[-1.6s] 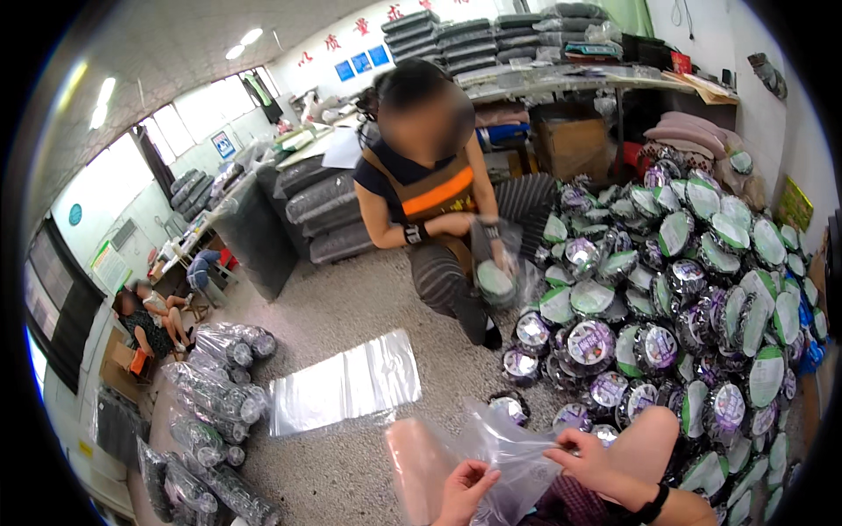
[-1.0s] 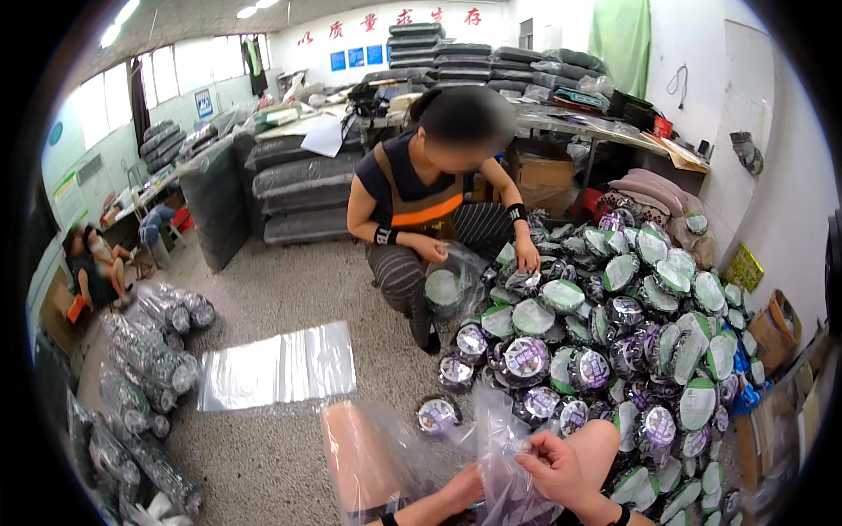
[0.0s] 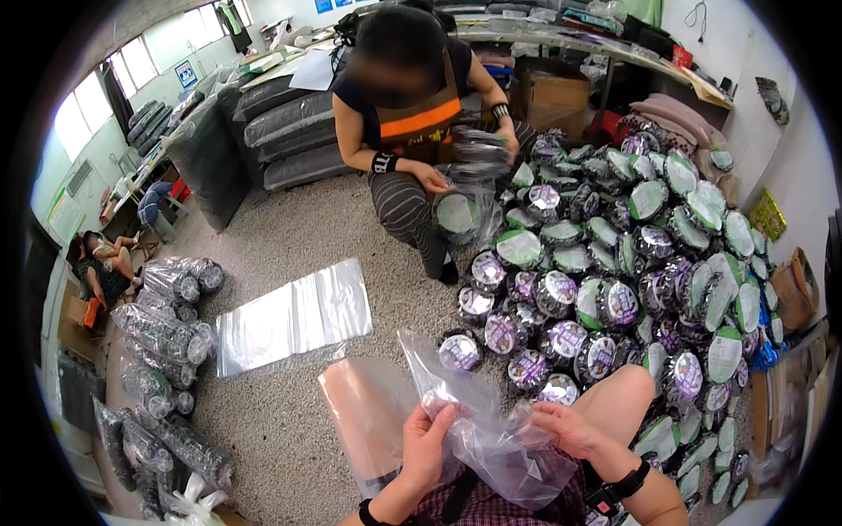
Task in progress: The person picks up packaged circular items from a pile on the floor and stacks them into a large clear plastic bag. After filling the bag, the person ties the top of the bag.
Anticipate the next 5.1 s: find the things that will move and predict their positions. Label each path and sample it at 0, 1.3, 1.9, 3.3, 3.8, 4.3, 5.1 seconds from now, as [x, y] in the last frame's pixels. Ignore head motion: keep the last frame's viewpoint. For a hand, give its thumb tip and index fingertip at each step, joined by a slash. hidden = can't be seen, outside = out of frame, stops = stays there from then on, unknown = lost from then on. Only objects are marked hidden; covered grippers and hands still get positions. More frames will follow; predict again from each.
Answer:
large clear plastic bag: [476, 431] [503, 372] [514, 368] [587, 355] [544, 385] [486, 402] [485, 369]
stack of round packages with green labels: hidden [685, 340] [663, 351] [740, 331] [540, 361] [496, 408] [494, 365]
left hand: [450, 409]/[454, 406] [427, 361]/[431, 366] [490, 358]/[481, 365] [563, 352]/[562, 352] [473, 336]/[481, 335] [513, 408]/[522, 386] [458, 359]/[485, 341]
right hand: [535, 413]/[533, 417] [678, 372]/[698, 350] [666, 365]/[662, 372] [747, 343]/[742, 342] [599, 409]/[607, 368] [516, 404]/[526, 401] [509, 374]/[497, 336]

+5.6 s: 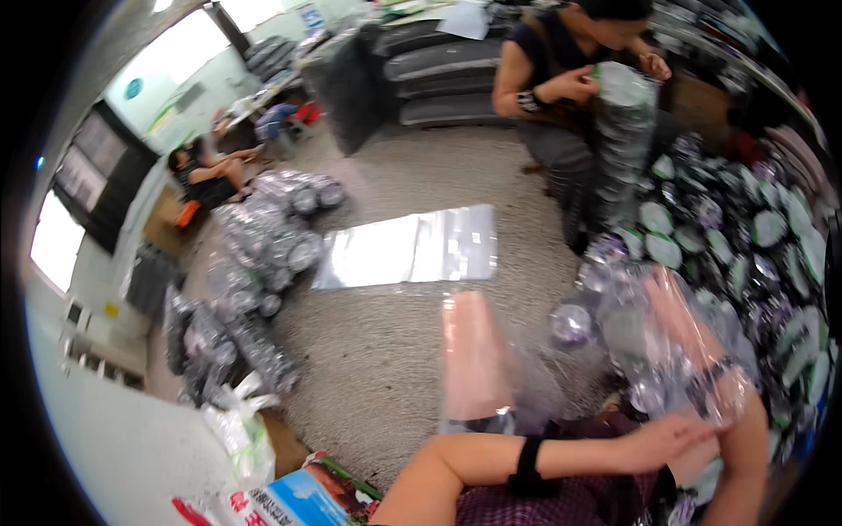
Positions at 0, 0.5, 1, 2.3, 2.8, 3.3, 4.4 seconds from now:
large clear plastic bag: [658, 355] [645, 396] [678, 368] [691, 367] [669, 348] [658, 383] [606, 418]
stack of round packages with green labels: [634, 335] [604, 372] [680, 339] hidden hidden hidden hidden
stack of round packages in shiny wrap: hidden hidden hidden [759, 351] [662, 349] [652, 397] hidden
stack of round packages with green labels: hidden hidden hidden hidden [814, 330] hidden [589, 395]
left hand: [703, 431]/[723, 417] [707, 487]/[712, 502] [673, 340]/[669, 350] [689, 301]/[693, 308] [654, 313]/[658, 319] [646, 341]/[654, 344] [651, 400]/[673, 388]
right hand: [641, 308]/[647, 281] [620, 353]/[618, 333] [785, 342]/[791, 327] [746, 402]/[776, 348] [818, 349]/[815, 344] [794, 381]/[799, 368] [600, 402]/[604, 395]

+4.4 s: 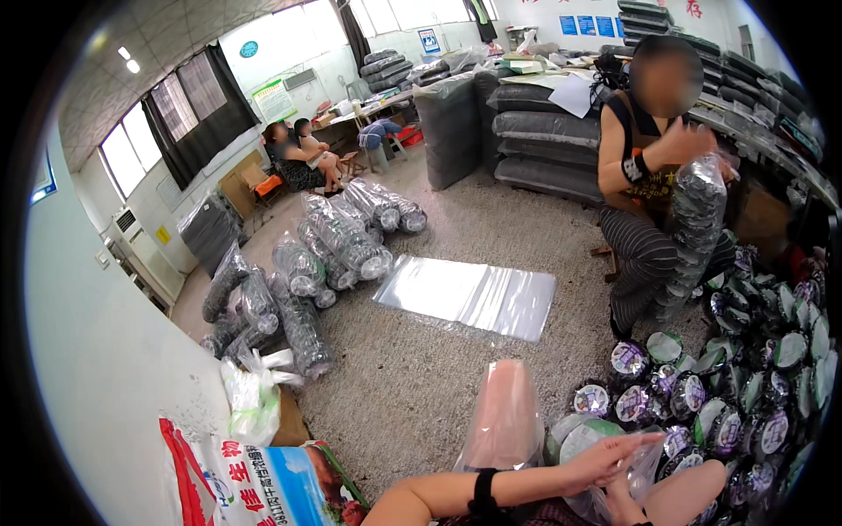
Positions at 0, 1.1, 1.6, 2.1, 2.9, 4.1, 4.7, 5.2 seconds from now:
large clear plastic bag: [599, 467] [646, 465] [616, 413] [622, 404] [607, 404] [569, 468] [570, 472] [630, 473]
stack of round packages with green labels: [589, 447] [693, 456] [647, 411] [637, 406] [615, 415] hidden hidden hidden
stack of round packages with green labels: hidden hidden [737, 389] [738, 395] [739, 341] [603, 474] [584, 480] [604, 493]
left hand: [639, 443]/[659, 442] [631, 390]/[644, 377] [598, 361]/[594, 360] [596, 360]/[590, 360] [566, 378]/[560, 388] [567, 431]/[580, 415] [634, 524]/[641, 511] [639, 454]/[664, 450]
right hand: [596, 460]/[601, 457] outside [712, 416]/[721, 408] [735, 407]/[742, 411] [735, 354]/[734, 363] [622, 500]/[638, 463] [607, 494]/[621, 468] [633, 474]/[634, 446]

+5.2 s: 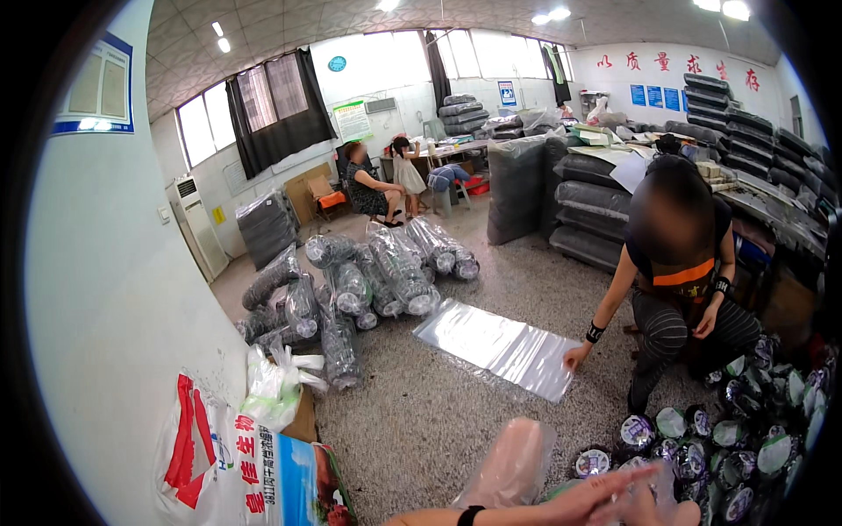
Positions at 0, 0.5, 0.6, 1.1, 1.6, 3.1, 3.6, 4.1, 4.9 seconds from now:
large clear plastic bag: [618, 497] [622, 516] [614, 515] [634, 473] [647, 500] [693, 473] [642, 511] [618, 485] [587, 500]
stack of round packages with green labels: [592, 519] outside outside [653, 466] [635, 496] [690, 468] [660, 489] [632, 479] [596, 504]
stack of round packages with green labels: hidden hidden hidden hidden hidden [736, 487] [736, 487] [709, 472] [691, 504]
left hand: [627, 474]/[650, 477] [638, 481]/[664, 471] [623, 467]/[649, 456] [616, 405]/[632, 398] [675, 444]/[691, 444] [613, 391]/[656, 377] [638, 497]/[639, 496] [612, 490]/[617, 487] [589, 518]/[595, 516]
right hand: [621, 503]/[626, 478] outside outside outside [626, 478]/[632, 465] outside [746, 496]/[730, 509] [713, 481]/[709, 485] [678, 525]/[715, 500]

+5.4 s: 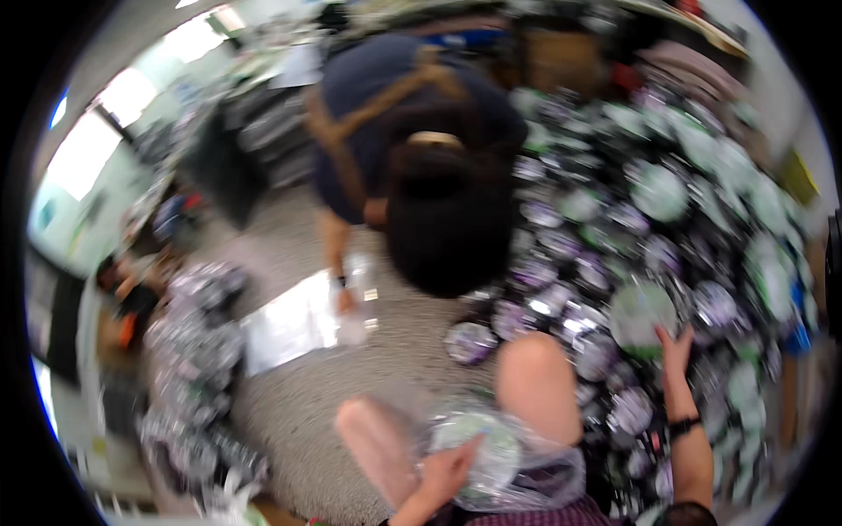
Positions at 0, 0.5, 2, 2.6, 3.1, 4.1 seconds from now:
large clear plastic bag: [493, 460] [515, 452] outside outside [491, 439] [455, 394]
stack of round packages with green labels: [474, 451] [494, 438] hidden hidden hidden hidden
stack of round packages with green labels: [642, 317] [576, 321] [498, 495] outside [464, 469] hidden
stack of round packages with purple label: hidden hidden hidden hidden [552, 337] [501, 347]
left hand: [470, 456]/[478, 438] [484, 433]/[488, 422] outside outside [485, 456]/[495, 443] [453, 424]/[462, 413]
right hand: [659, 328]/[687, 322] [593, 332]/[576, 330] [514, 518]/[506, 495] outside [623, 327]/[640, 335] [506, 351]/[519, 318]

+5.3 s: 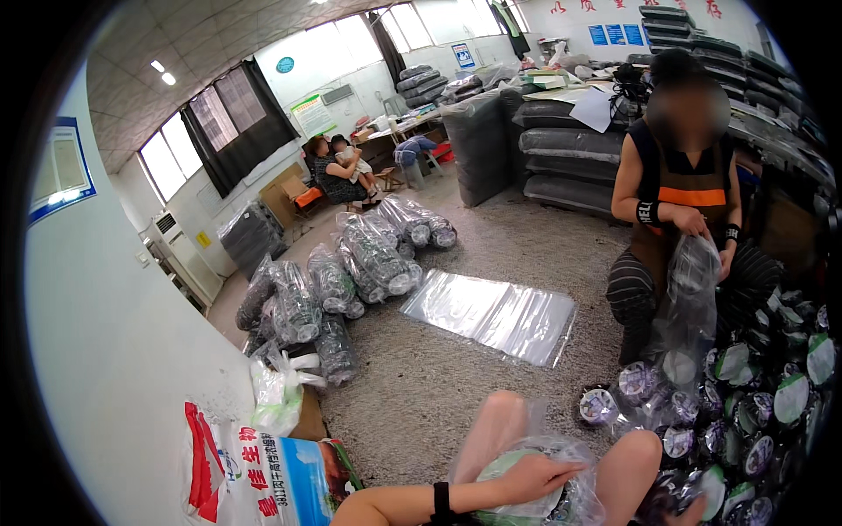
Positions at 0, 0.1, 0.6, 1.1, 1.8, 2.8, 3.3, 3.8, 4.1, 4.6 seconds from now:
large clear plastic bag: [539, 484] [544, 483] [550, 477] [526, 520] outside outside [550, 505] [560, 456] [587, 458] [608, 471]
stack of round packages with green labels: [516, 484] [520, 483] [530, 477] [519, 517] hidden hidden hidden hidden hidden hidden
stack of round packages with purple label: [674, 497] [653, 516] [677, 497] [765, 408] outside outside [557, 501] [570, 458] [599, 452] [605, 475]
left hand: [571, 478]/[588, 464] [575, 476]/[593, 464] [578, 471]/[594, 457] [549, 470]/[578, 466] outside outside [551, 525]/[576, 502] [499, 499]/[513, 487] [523, 434]/[523, 406] [565, 378]/[601, 384]
right hand: [683, 497]/[717, 485] [683, 499]/[713, 493] [679, 505]/[703, 506] [772, 458]/[770, 438] outside unknown

